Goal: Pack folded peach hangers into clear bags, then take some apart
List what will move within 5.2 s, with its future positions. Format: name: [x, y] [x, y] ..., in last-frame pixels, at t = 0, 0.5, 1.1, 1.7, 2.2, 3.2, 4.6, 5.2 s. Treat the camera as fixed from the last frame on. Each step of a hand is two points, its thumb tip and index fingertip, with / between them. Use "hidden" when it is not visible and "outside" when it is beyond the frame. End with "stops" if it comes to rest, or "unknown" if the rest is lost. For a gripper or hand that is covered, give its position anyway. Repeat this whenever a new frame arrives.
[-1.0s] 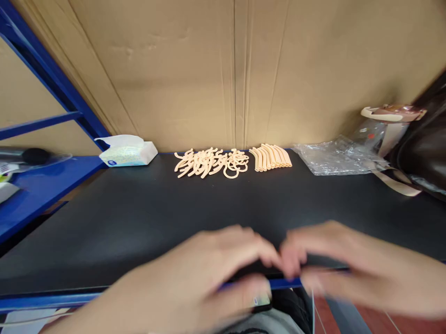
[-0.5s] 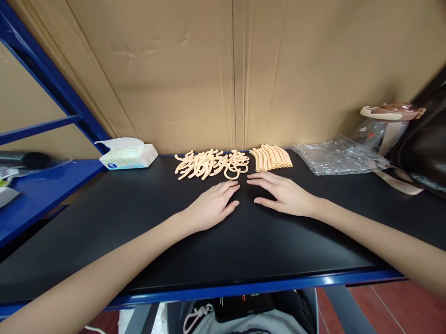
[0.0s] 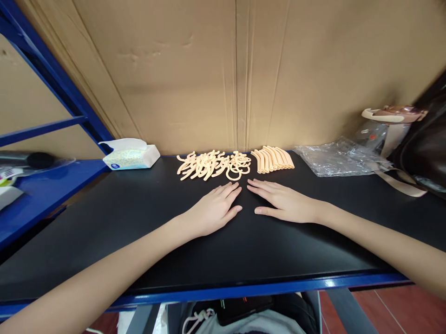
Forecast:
left hand: [241, 207]/[240, 189] [241, 208]/[241, 189] [241, 207]/[241, 190] [221, 183]/[219, 188] [203, 171]/[198, 173] [211, 178]/[204, 178] [232, 200]/[229, 200] [232, 195]/[230, 194]

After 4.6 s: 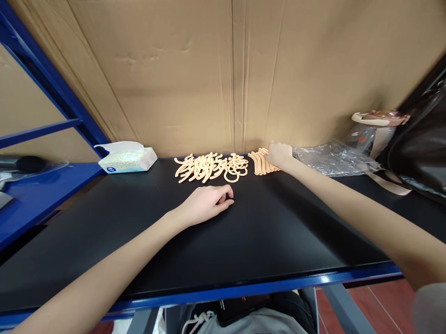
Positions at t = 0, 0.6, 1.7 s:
folded peach hanger: hidden [264, 161] [244, 196]
right hand: [262, 155]/[267, 149] [266, 166]/[270, 162] [258, 201]/[267, 201]

